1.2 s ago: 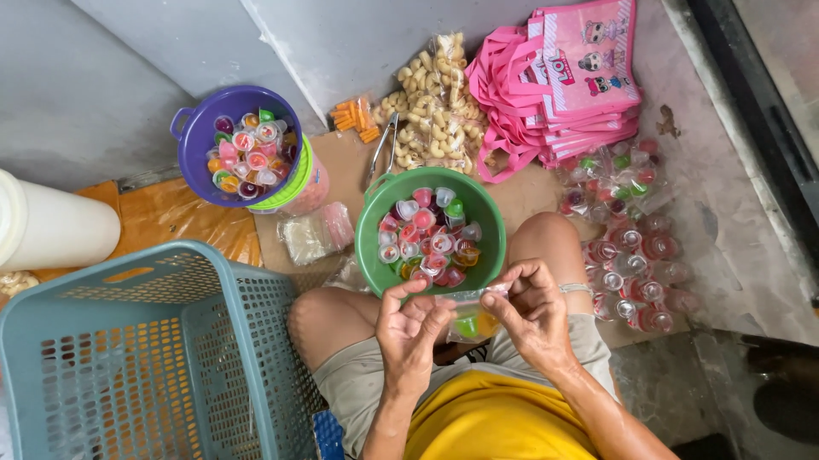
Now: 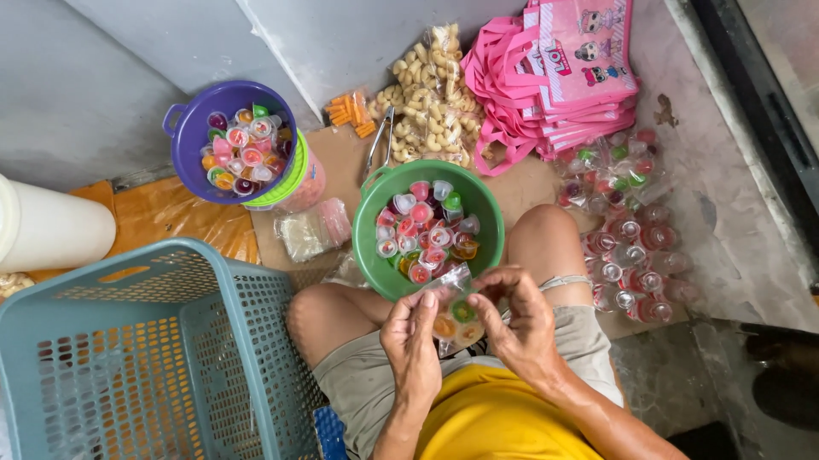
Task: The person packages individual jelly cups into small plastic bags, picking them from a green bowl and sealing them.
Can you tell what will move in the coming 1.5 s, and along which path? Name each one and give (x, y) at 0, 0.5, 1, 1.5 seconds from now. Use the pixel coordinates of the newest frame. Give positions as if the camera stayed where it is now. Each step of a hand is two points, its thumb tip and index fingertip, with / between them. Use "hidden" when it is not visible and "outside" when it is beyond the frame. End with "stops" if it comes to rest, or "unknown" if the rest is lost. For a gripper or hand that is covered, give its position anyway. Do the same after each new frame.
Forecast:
left hand: (430, 300)/(440, 296) (432, 307)/(450, 306) (426, 347)/(444, 278) (446, 321)/(405, 274)
right hand: (471, 303)/(480, 281) (469, 286)/(481, 269) (458, 305)/(454, 295) (474, 297)/(466, 299)

